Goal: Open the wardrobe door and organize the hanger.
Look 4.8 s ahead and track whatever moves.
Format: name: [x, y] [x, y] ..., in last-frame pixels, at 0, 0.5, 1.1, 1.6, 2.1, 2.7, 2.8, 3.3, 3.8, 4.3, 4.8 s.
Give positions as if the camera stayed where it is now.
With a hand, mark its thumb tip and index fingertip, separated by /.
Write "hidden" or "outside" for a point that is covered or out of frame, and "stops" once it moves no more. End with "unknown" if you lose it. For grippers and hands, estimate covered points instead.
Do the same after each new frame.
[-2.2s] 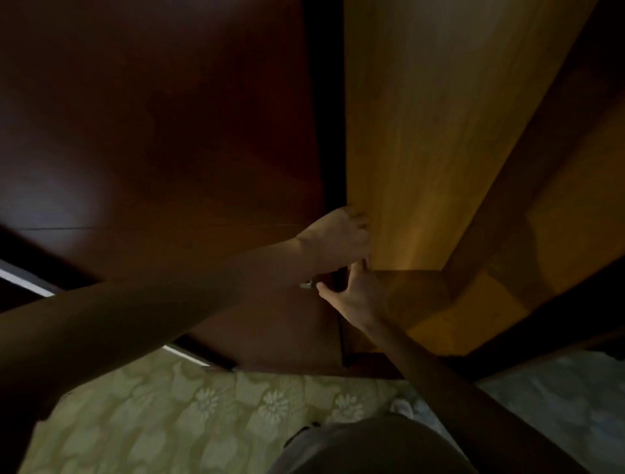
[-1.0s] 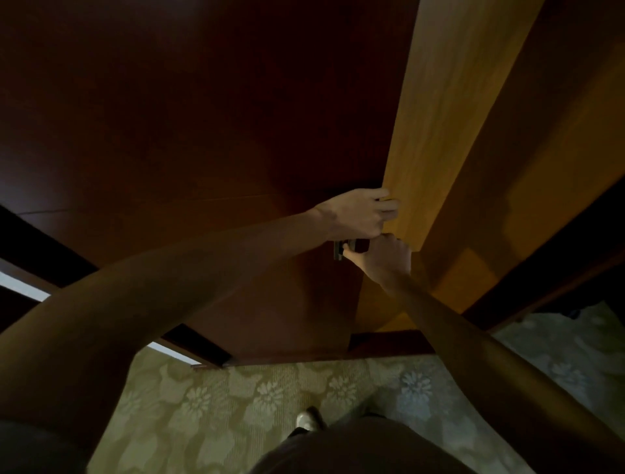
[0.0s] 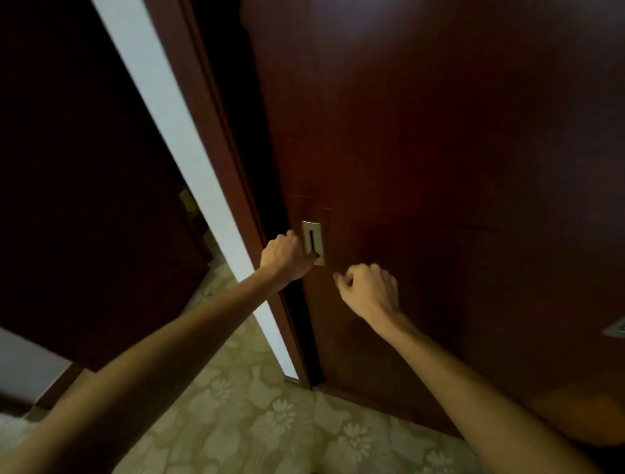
dark red wooden sliding door, right-edge handle: [478, 205] [452, 201] [492, 214] [593, 237] outside outside outside outside stops
dark red wooden sliding door, left-edge handle: [288, 166] [295, 162] [345, 176] [436, 192] [559, 199] outside outside outside outside stops
left hand: [313, 253]/[295, 243] [297, 222]/[296, 226] [349, 228]/[341, 227] [414, 239]/[408, 231] [502, 250]/[492, 240] [585, 267]/[580, 255] [594, 273]/[589, 261] [597, 271]/[592, 265] [563, 213]/[543, 215] [573, 32]/[578, 40] outside
right hand: [333, 275]/[346, 285] [326, 243]/[341, 255] [367, 252]/[372, 258] [422, 257]/[441, 283] [507, 273]/[534, 305] [574, 288]/[596, 322] [581, 295]/[596, 321] [576, 285]/[595, 318] [558, 229]/[568, 240] outside outside

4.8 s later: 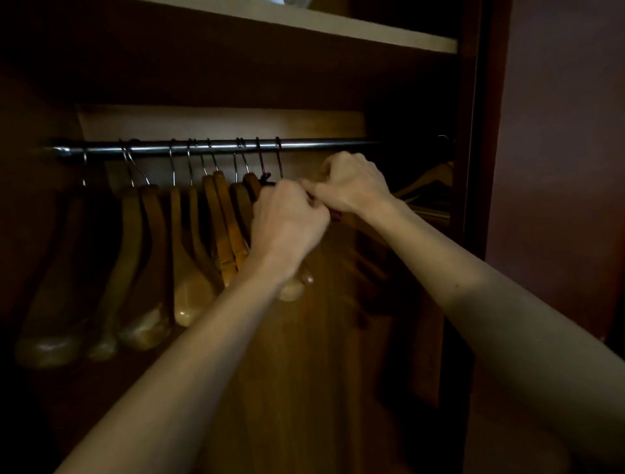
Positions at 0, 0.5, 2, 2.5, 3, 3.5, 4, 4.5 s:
pair of red satin padded hangers: [271, 183] [302, 205] [363, 392] [326, 406] [364, 389] [399, 317] [339, 207] [312, 188]
left hand: [312, 201]/[316, 213] [304, 184]/[296, 197] [381, 364]/[363, 373] [326, 437]/[339, 407] [360, 391]/[361, 401] [389, 293]/[390, 296] [315, 175]/[319, 183] [289, 168]/[298, 175]
right hand: [296, 176]/[325, 188] [293, 228]/[304, 216] [388, 401]/[386, 367] [375, 410]/[362, 369] [361, 415]/[381, 398] [403, 307]/[390, 288] [332, 181]/[329, 188] [308, 171]/[308, 179]

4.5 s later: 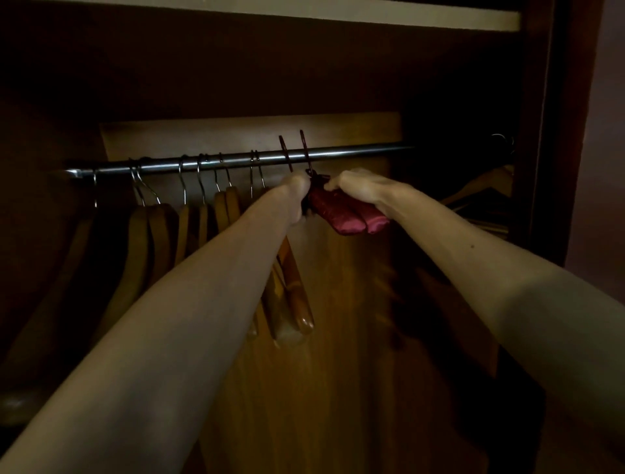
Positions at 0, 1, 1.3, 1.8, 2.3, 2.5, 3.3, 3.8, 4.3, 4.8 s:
pair of red satin padded hangers: [332, 203] [326, 215] stops
pair of wooden hangers, brown and pale: [285, 283] [267, 286] [262, 278] [275, 247] [290, 280] [304, 335] outside [347, 463] outside [406, 473]
left hand: [307, 181]/[318, 188] [262, 207]/[256, 206] [277, 218]/[259, 208] [300, 217]/[255, 202] [308, 246]/[286, 246] [327, 297]/[306, 299] [343, 453]/[339, 458] outside/[328, 449] [375, 428]/[367, 448] [367, 353]/[363, 367]
right hand: [327, 185]/[328, 193] [265, 264]/[270, 256] [254, 312]/[273, 273] [287, 311]/[303, 231] [292, 317]/[305, 289] [313, 384]/[324, 343] outside/[384, 418] [372, 467]/[374, 427] [357, 461]/[372, 457] [369, 402]/[368, 408]

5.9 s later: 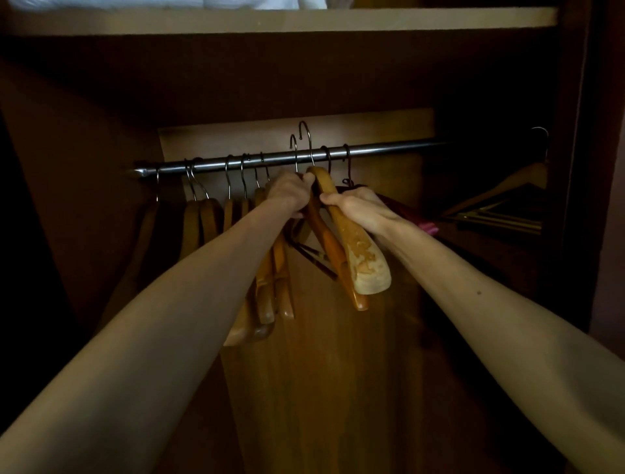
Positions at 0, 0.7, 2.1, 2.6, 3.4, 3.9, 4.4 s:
pair of wooden hangers, brown and pale: [334, 230] [348, 249] [330, 278] stops
pair of wooden hangers with metal clips: [273, 264] [273, 264] [281, 243] [305, 325] [333, 453] [356, 443] outside
left hand: [309, 172]/[307, 189] [312, 196]/[308, 190] [297, 202]/[274, 197] unknown
right hand: [320, 193]/[324, 214] [331, 220]/[336, 235] [268, 244]/[284, 255] [314, 328]/[318, 321] [382, 463]/[399, 399] outside/[388, 461] [366, 468]/[382, 458]

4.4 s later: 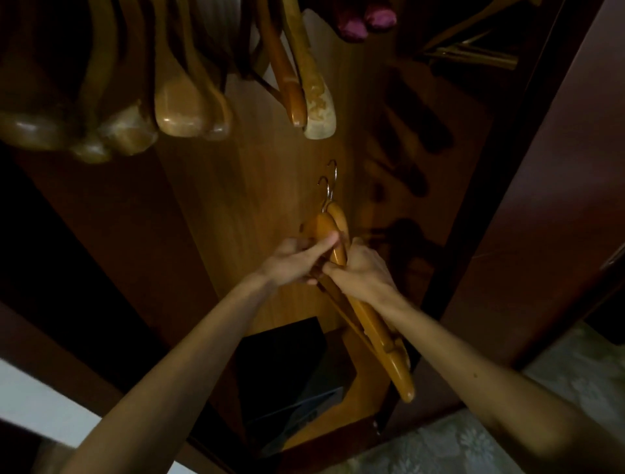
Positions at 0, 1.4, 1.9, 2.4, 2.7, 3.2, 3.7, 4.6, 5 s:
pair of wooden hangers with metal clips: [352, 279] [280, 98] [255, 41] [252, 43] [256, 55] [247, 49] [243, 65] stops
left hand: [337, 234]/[336, 258] outside/[258, 39] outside outside outside outside/[220, 17] [246, 33]/outside [452, 252]/[448, 238] unknown
right hand: [325, 263]/[338, 257] [247, 6]/[250, 47] unknown

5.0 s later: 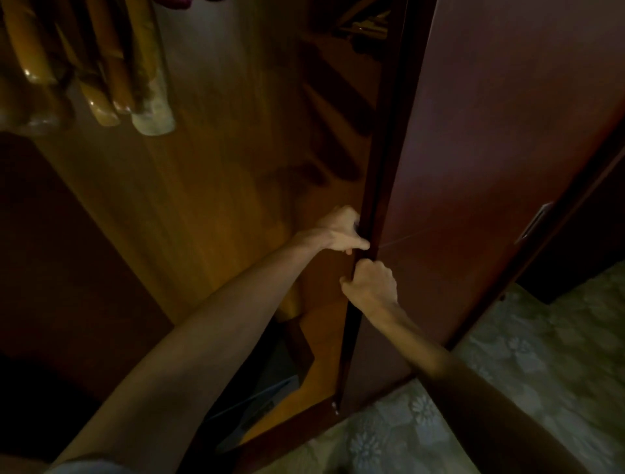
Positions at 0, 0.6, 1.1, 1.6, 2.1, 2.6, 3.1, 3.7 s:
dark red wooden sliding door, left-edge handle: [369, 186] [341, 195] [288, 214] [252, 223] [203, 258] [123, 316] [86, 325] [89, 317]
right hand: [344, 274]/[354, 276] [337, 294]/[346, 295] [322, 310]/[328, 308] [286, 326]/[290, 322] [222, 355]/[233, 341] [165, 382]/[177, 366] [106, 410]/[132, 385] [88, 419]/[111, 402]

